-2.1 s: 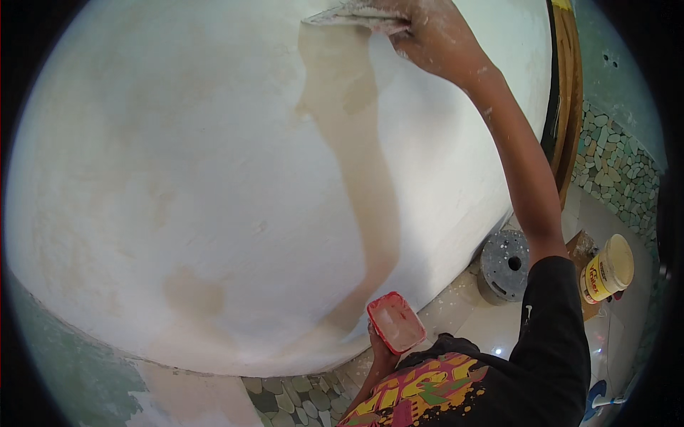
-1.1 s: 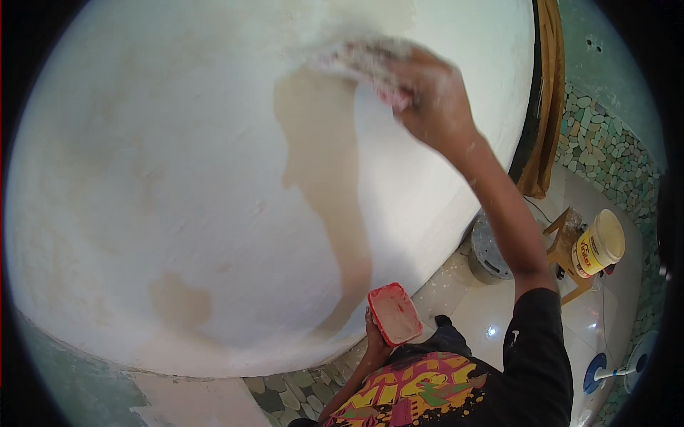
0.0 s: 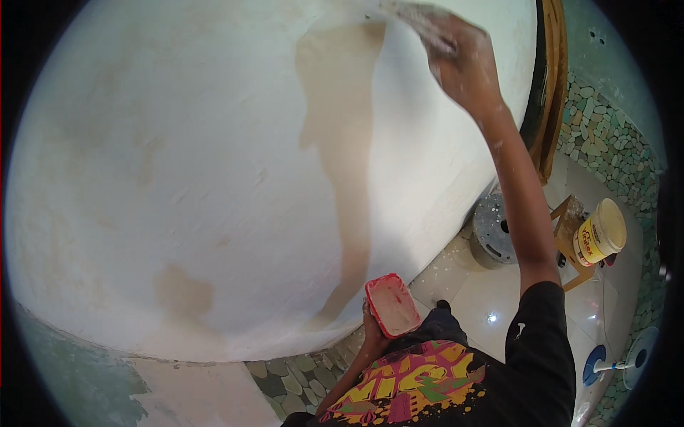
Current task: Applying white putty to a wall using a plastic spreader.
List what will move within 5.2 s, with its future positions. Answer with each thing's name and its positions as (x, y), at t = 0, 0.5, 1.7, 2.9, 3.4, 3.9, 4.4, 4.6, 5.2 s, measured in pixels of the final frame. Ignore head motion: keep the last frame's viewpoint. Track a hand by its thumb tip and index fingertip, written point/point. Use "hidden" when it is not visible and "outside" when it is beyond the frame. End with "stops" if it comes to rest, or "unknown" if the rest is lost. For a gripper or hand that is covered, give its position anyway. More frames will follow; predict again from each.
putty-covered plastic spreader: (406, 17) (345, 42) (358, 59) (368, 27) (398, 37) (362, 42) (350, 51) (365, 27) (318, 178)
red rectangular putty tub: (393, 305) (392, 303) (388, 303) (373, 305) (377, 303) (371, 306) (375, 302) stops
left hand: (366, 298)/(388, 287) (365, 295)/(385, 284) (362, 298)/(380, 286) (349, 301)/(367, 288) (353, 298)/(370, 288) (347, 302)/(362, 290) (352, 297)/(368, 287) stops
right hand: (426, 51)/(407, 24) (378, 71)/(361, 43) (388, 83)/(373, 57) (377, 60)/(370, 27) (415, 75)/(406, 43) (393, 69)/(372, 42) (381, 78)/(351, 49) (396, 49)/(376, 23) (341, 209)/(315, 176)

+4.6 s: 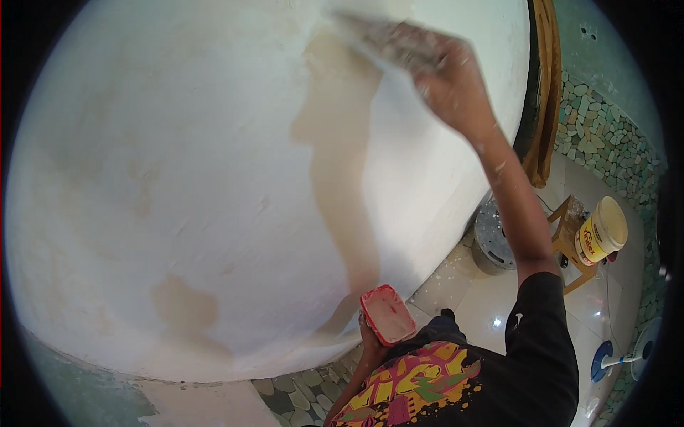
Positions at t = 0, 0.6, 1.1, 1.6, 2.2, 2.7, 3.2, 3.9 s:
putty-covered plastic spreader: (379, 41) (333, 201) (415, 274) (444, 233) (457, 244) (466, 238) (483, 231) (431, 186)
red rectangular putty tub: (387, 315) (388, 314) (400, 296) (430, 260) (452, 255) (456, 250) (465, 253) (469, 242)
left hand: (363, 310)/(378, 299) (364, 311)/(378, 298) (374, 296)/(388, 278) (409, 262)/(414, 249) (431, 260)/(428, 254) (450, 225)/(442, 213) (477, 238)/(477, 220) (435, 193)/(423, 174)
right hand: (411, 64)/(391, 36) (356, 232)/(331, 199) (425, 278)/(422, 261) (456, 238)/(450, 219) (466, 232)/(448, 243) (469, 232)/(453, 244) (468, 232)/(453, 245) (476, 222)/(460, 235)

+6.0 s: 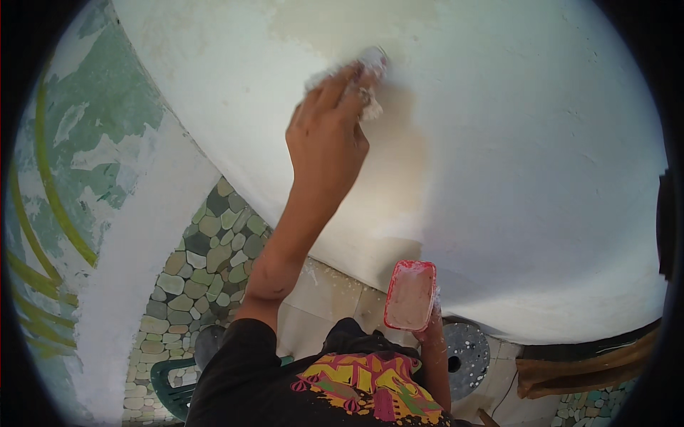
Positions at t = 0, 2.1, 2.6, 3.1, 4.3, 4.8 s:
putty-covered plastic spreader: (358, 77) (394, 101) (424, 72) (415, 78) (438, 100) (444, 73)
left hand: (343, 114)/(368, 78) (359, 124)/(405, 91) (393, 102)/(419, 75) (393, 107)/(427, 76) (417, 134)/(462, 103) (394, 90)/(431, 59)

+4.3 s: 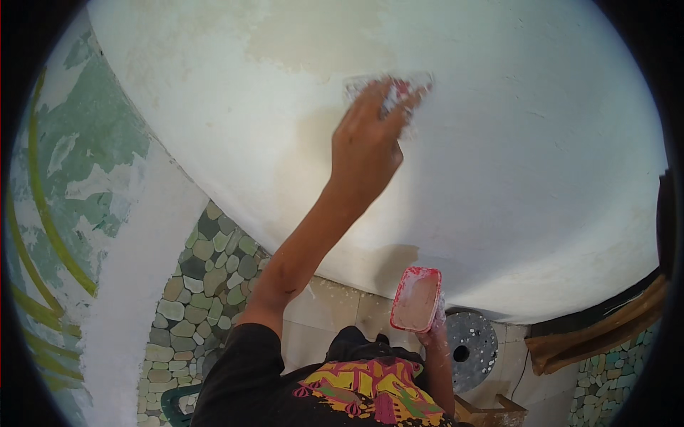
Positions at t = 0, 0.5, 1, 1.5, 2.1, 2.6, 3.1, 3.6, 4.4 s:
putty-covered plastic spreader: (393, 94) (393, 68) (289, 65) (284, 70) (388, 58) (400, 130) (380, 57) (408, 85) (376, 52)
red rectangular putty tub: (416, 300) (422, 298) (423, 296) (423, 291) (430, 287) (427, 289) (423, 300) stops
left hand: (380, 126)/(415, 92) (353, 91)/(380, 59) (278, 91)/(285, 66) (273, 98)/(286, 65) (370, 90)/(406, 54) (381, 148)/(420, 123) (348, 82)/(381, 55) (374, 101)/(404, 81) (346, 75)/(368, 53)
right hand: (439, 297)/(422, 287) (445, 297)/(427, 287) (448, 293)/(430, 284) (446, 288)/(427, 280) (454, 286)/(436, 278) (450, 289)/(432, 280) (446, 301)/(431, 291) stops

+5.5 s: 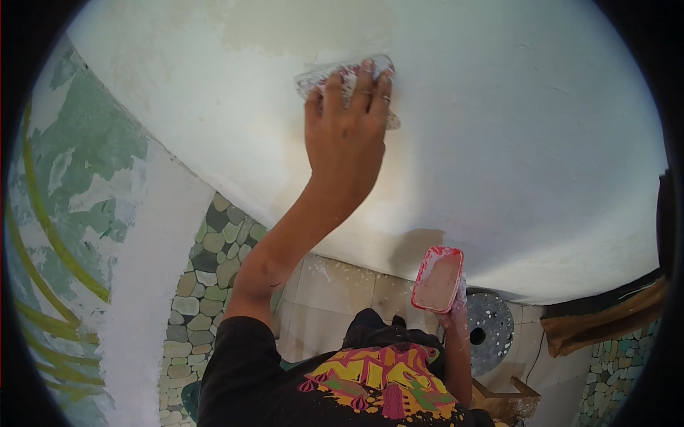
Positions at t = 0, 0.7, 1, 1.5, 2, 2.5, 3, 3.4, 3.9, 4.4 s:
putty-covered plastic spreader: (351, 83) (386, 61) (410, 63) (380, 51) (380, 66) (384, 64) (326, 37) (392, 30) outside outside
left hand: (362, 111)/(383, 79) (376, 92)/(413, 62) (405, 96)/(442, 70) (367, 92)/(401, 49) (351, 93)/(372, 57) (361, 96)/(385, 60) (319, 80)/(333, 33) (378, 75)/(401, 22) (274, 40)/outside (273, 14)/outside

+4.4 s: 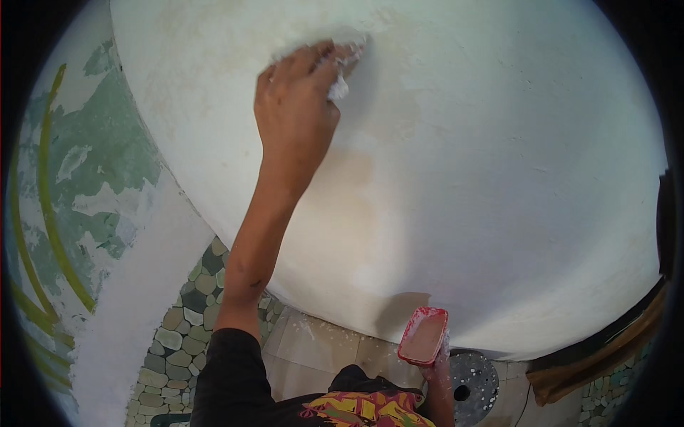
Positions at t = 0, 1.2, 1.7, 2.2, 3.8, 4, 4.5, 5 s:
putty-covered plastic spreader: (337, 64) (341, 63) (351, 70) (334, 48) (354, 73) (360, 139) (362, 132) (352, 160)
red rectangular putty tub: (423, 336) (416, 335) (398, 337) (383, 331) (372, 334) (377, 333) hidden hidden
left hand: (316, 88)/(346, 55) (335, 90)/(360, 56) (340, 88)/(368, 55) (318, 66)/(338, 34) (351, 94)/(365, 84) (354, 156)/(373, 146) (363, 144)/(374, 134) (359, 171)/(380, 165)
right hand: (445, 335)/(428, 327) (440, 334)/(422, 326) (420, 336)/(404, 328) (407, 330)/(390, 320) (392, 340)/(381, 328) (395, 344)/(386, 331) unknown

